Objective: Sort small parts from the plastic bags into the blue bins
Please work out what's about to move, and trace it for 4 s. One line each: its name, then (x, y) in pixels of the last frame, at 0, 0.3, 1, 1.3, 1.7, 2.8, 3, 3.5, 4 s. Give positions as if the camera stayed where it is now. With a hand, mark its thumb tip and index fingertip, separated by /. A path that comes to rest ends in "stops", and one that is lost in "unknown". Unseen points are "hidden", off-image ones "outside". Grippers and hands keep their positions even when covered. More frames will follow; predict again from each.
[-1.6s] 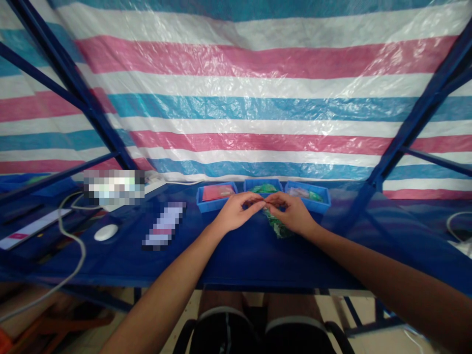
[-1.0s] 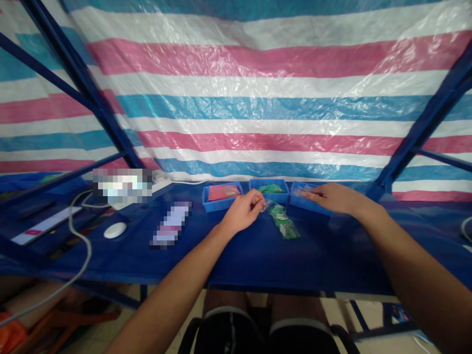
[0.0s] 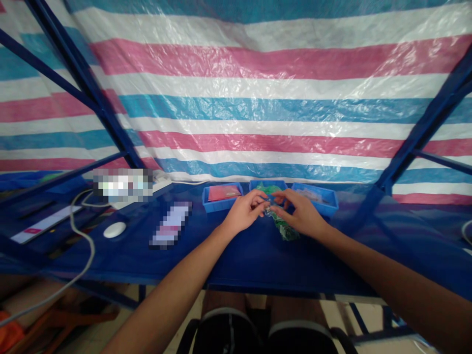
left hand: (269, 205)/(267, 200) (273, 208)/(270, 200) (274, 213)/(273, 203) (273, 211)/(272, 199) (276, 214)/(277, 205) (274, 211)/(276, 205) (272, 208)/(272, 207) (276, 215)/(278, 201) (275, 210)/(274, 213)
right hand: (273, 210)/(271, 199) (273, 208)/(276, 201) (275, 217)/(273, 206) (273, 209)/(274, 199) (277, 205)/(278, 195) (277, 204)/(277, 202) (277, 200)/(276, 208) (276, 203)/(283, 211) (274, 208)/(271, 204)

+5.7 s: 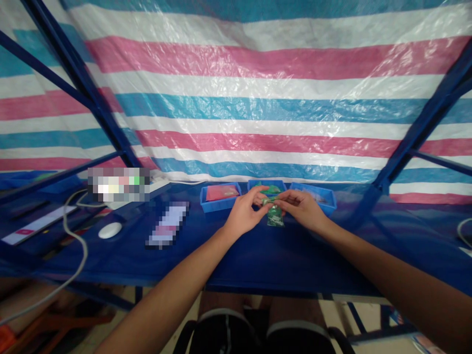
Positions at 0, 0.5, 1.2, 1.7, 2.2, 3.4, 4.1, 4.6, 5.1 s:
small bag of green parts: hidden hidden hidden hidden hidden hidden (274, 216) (270, 199) (273, 205)
left hand: (273, 207)/(271, 191) (276, 213)/(271, 186) (271, 207)/(272, 187) (274, 209)/(277, 198) (277, 213)/(279, 193) (273, 208)/(273, 208) (278, 226)/(280, 215) (273, 209)/(270, 189) (275, 215)/(279, 200)
right hand: (275, 204)/(276, 203) (277, 204)/(275, 200) (275, 203)/(282, 212) (279, 196)/(283, 206) (279, 200)/(286, 208) (282, 195)/(279, 196) (285, 193)/(279, 189) (276, 205)/(273, 195) (276, 203)/(275, 193)

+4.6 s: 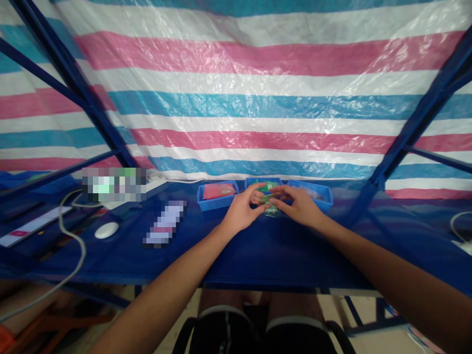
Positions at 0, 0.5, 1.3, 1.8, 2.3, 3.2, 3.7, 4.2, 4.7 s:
small bag of green parts: hidden hidden hidden hidden (271, 212) (271, 212) (273, 215) (266, 211) (265, 204)
left hand: (270, 207)/(267, 187) (272, 213)/(275, 198) (270, 209)/(274, 201) (274, 215)/(275, 194) (267, 202)/(267, 192) (271, 207)/(268, 188) (275, 224)/(280, 218) (267, 207)/(272, 207) (267, 200)/(268, 193)
right hand: (273, 203)/(269, 193) (272, 201)/(272, 191) (276, 196)/(273, 197) (274, 198)/(282, 206) (270, 203)/(269, 201) (274, 197)/(273, 197) (297, 180)/(295, 177) (276, 194)/(268, 189) (267, 208)/(267, 200)

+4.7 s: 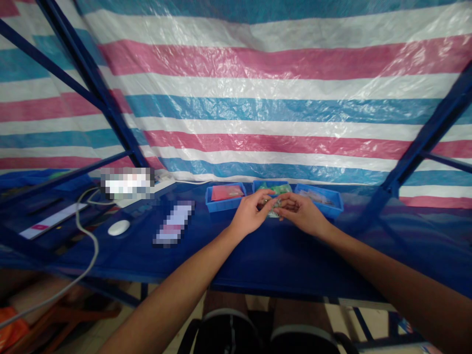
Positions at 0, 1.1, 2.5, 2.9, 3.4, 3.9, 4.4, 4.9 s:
small bag of green parts: (274, 206) (278, 210) (281, 206) (276, 200) (276, 207) (276, 209) (276, 203) (269, 189)
left hand: (276, 203)/(277, 195) (275, 200)/(275, 210) (279, 212)/(285, 200) (273, 201)/(273, 188) (275, 203)/(277, 201) (277, 206)/(277, 209) (267, 202)/(272, 199) (270, 206)/(275, 205)
right hand: (276, 211)/(276, 203) (281, 202)/(279, 201) (284, 202)/(281, 198) (288, 191)/(282, 199) (277, 214)/(273, 203) (281, 207)/(277, 202) (281, 204)/(278, 199) (273, 191)/(269, 193)

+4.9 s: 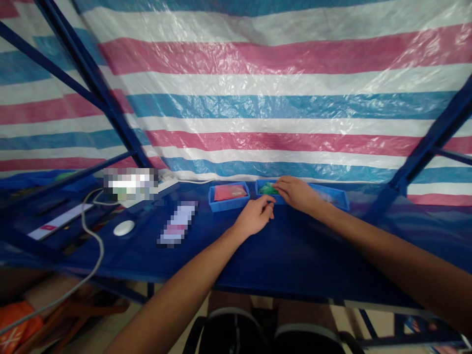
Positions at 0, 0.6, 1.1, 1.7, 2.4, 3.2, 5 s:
blue plastic bin: (330, 198) (322, 201) (340, 205) (287, 211) (271, 211) (260, 213) (326, 188)
bunch of clear parts bags: (324, 195) (318, 196) (336, 200) hidden hidden hidden (283, 235)
left hand: (273, 206)/(279, 205) (283, 219)/(285, 216) (282, 210)/(283, 203) (266, 193)/(276, 190) (276, 203)/(279, 193) (278, 216)/(280, 205) (298, 254)/(306, 233)
right hand: (277, 191)/(272, 192) (337, 213)/(330, 185) (355, 204)/(354, 187) (284, 207)/(286, 166) (270, 217)/(292, 174) (266, 221)/(269, 185) (338, 197)/(333, 178)

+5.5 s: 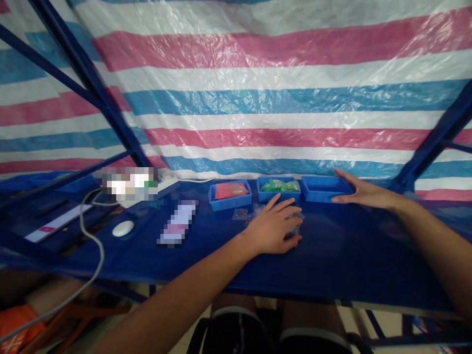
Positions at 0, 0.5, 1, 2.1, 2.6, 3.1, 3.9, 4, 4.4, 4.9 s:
blue plastic bin: (327, 189) (325, 189) (326, 190) (315, 188) stops
blue plastic bin: (279, 190) (279, 190) (279, 190) (279, 182) (338, 206) (357, 219) (304, 206) (303, 206) (296, 208) (335, 183)
bunch of clear parts bags: (284, 224) (286, 223) (285, 223) (277, 221) (280, 220) (254, 211) stops
bunch of green parts bags: (280, 186) (280, 186) (280, 186) (279, 177) (338, 200) (355, 215) (296, 234) (296, 234) (299, 239) (304, 230)
left hand: (301, 241)/(306, 225) (300, 235)/(302, 215) (299, 235)/(299, 218) (296, 233)/(295, 218) (296, 233)/(296, 218) (304, 250)/(308, 203) (297, 243)/(306, 218) (297, 244)/(304, 217) (297, 246)/(308, 227) (299, 246)/(320, 226)
right hand: (334, 198)/(335, 173) (327, 197)/(327, 176) (332, 196)/(333, 179) (284, 190)/(283, 163) (346, 217)/(337, 175) (368, 228)/(360, 184) (292, 214)/(289, 167) (291, 215)/(288, 169) (289, 224)/(280, 175) (322, 177)/(318, 145)

